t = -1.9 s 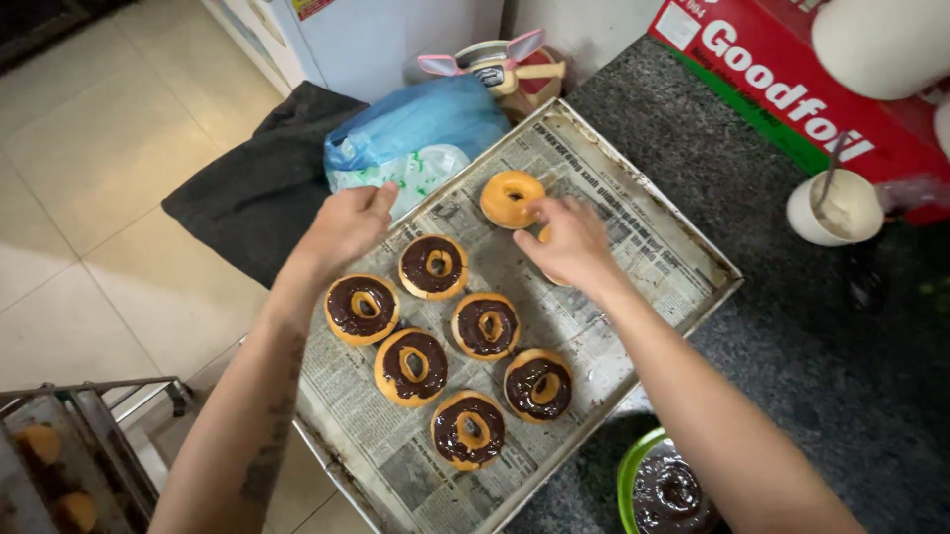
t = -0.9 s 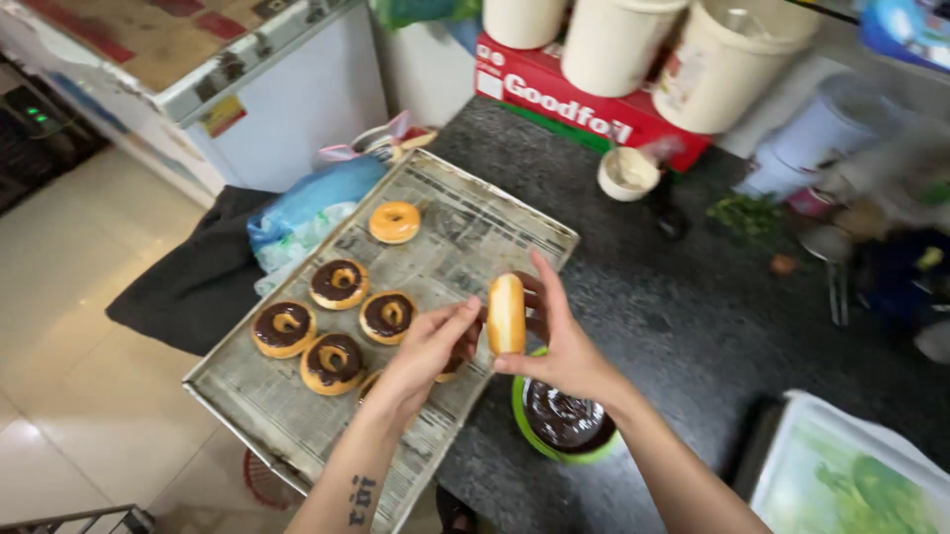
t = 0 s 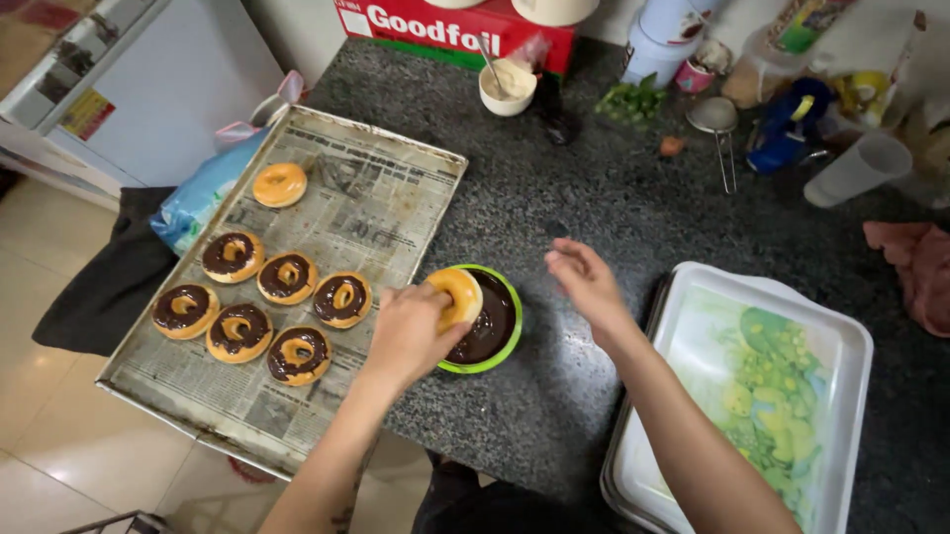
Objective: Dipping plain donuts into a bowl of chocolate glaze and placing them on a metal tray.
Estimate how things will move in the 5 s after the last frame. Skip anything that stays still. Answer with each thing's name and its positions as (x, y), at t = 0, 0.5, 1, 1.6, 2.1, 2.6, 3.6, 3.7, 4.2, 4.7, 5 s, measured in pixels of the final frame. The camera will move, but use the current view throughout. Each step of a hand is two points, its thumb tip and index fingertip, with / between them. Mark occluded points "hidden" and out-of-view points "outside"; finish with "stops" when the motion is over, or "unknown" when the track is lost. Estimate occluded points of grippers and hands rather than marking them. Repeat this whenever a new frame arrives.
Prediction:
ring donut: (453, 298) (473, 316) (475, 317) (475, 318) (475, 298) (475, 308) (430, 302) (426, 303) (423, 288) (402, 240) (365, 231)
left hand: (465, 328)/(450, 312) (476, 348)/(466, 328) (476, 347)/(466, 332) (469, 341)/(464, 332) (478, 329)/(471, 314) (482, 333)/(473, 320) (389, 304)/(421, 287) (385, 305)/(418, 289) (382, 289)/(416, 276) (353, 227)/(371, 232) (338, 188)/(340, 219)
right hand: (552, 261)/(554, 243) (569, 270)/(565, 264) (571, 271)/(564, 267) (573, 273)/(566, 269) (573, 273)/(566, 271) (573, 275)/(566, 271) (489, 303)/(473, 283) (475, 304)/(457, 285) (470, 290)/(452, 269) (442, 243)/(430, 224) (395, 230)/(390, 227)

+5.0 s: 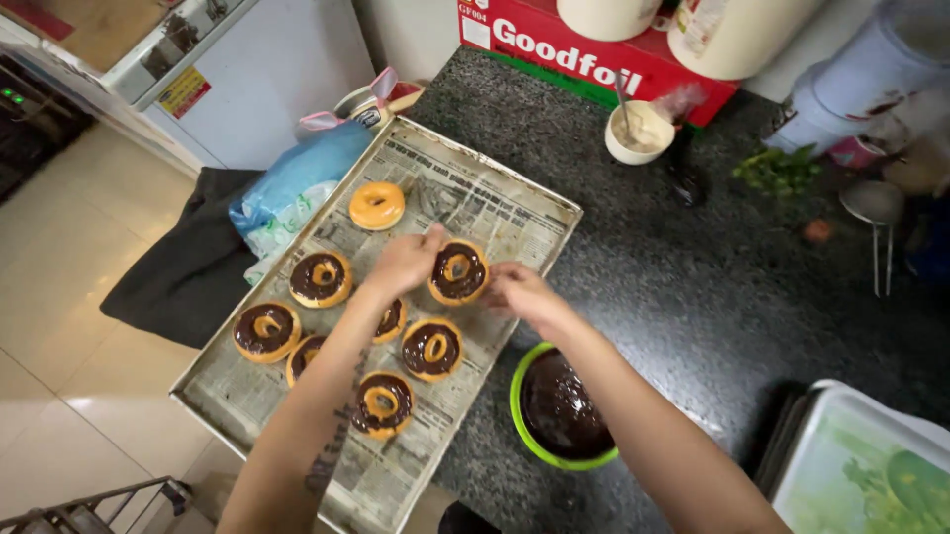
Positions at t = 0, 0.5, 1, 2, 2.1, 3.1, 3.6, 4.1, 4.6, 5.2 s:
ring donut: (377, 205) (377, 205) (381, 199) (586, 342) (608, 363) (583, 402) (585, 408) (585, 408) (615, 408) (604, 422)
left hand: (441, 224)/(431, 252) (381, 187)/(366, 196) (385, 197)/(346, 193) (593, 397)/(575, 342) (616, 420)/(594, 363) (587, 436)/(572, 412) (590, 444)/(572, 419) (589, 443)/(574, 420) (624, 452)/(610, 420) (620, 461)/(601, 431)
right hand: (492, 280)/(484, 272) (501, 256)/(490, 249) (527, 207)/(522, 201) (626, 325)/(573, 307) (648, 346)/(594, 321) (707, 360)/(686, 360) (708, 363)/(690, 364) (709, 365)/(690, 367) (714, 368)/(692, 369) (715, 376)/(696, 377)

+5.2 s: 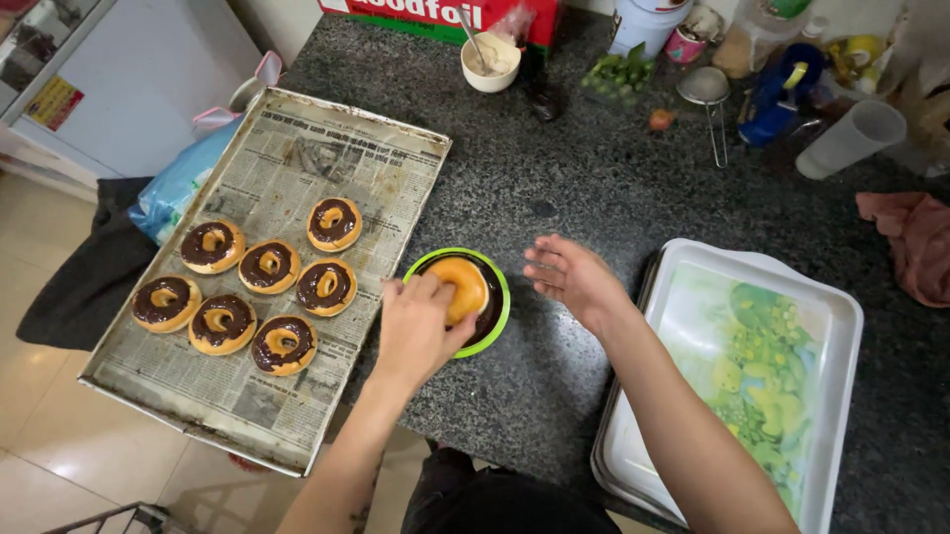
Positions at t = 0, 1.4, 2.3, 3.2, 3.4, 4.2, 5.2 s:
ring donut: (456, 289) (350, 264) (253, 207) (267, 200) stops
green bowl of chocolate glaze: (456, 303) (456, 303) (456, 303) (456, 303) (456, 303) (567, 125) outside
left hand: (473, 317)/(454, 297) (317, 275)/(342, 250) (211, 163)/(224, 211) (335, 253)/(346, 259) (364, 277)/(378, 277) (427, 176)/(448, 175) (487, 173)/(494, 175)
right hand: (553, 237)/(541, 244) (402, 254)/(386, 242) (288, 187)/(290, 199) (500, 219)/(498, 231) (489, 277)/(493, 296) (617, 140)/(611, 136) outside

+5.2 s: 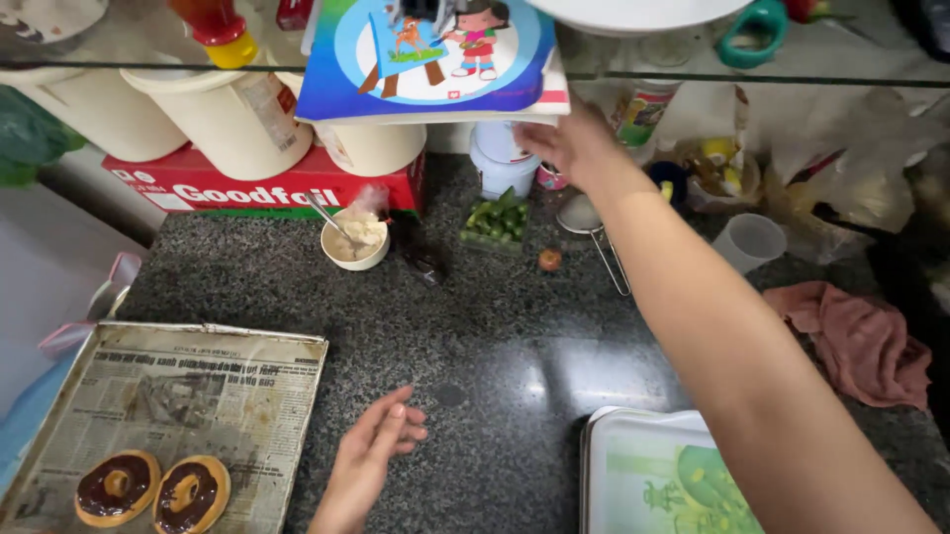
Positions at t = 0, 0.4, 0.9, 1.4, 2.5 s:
green bowl of chocolate glaze: (517, 178) (535, 106) stops
pink cloth: (853, 341) (853, 341) (847, 350) (806, 368) (479, 453)
left hand: (395, 407)/(407, 391) (464, 406)/(473, 384) (508, 438)/(509, 420) (526, 487)/(549, 437) (493, 493)/(443, 425)
right hand: (544, 90)/(531, 95) (756, 315)/(746, 314) (849, 391)/(881, 361) (921, 332)/(833, 317) (508, 398)/(451, 405)

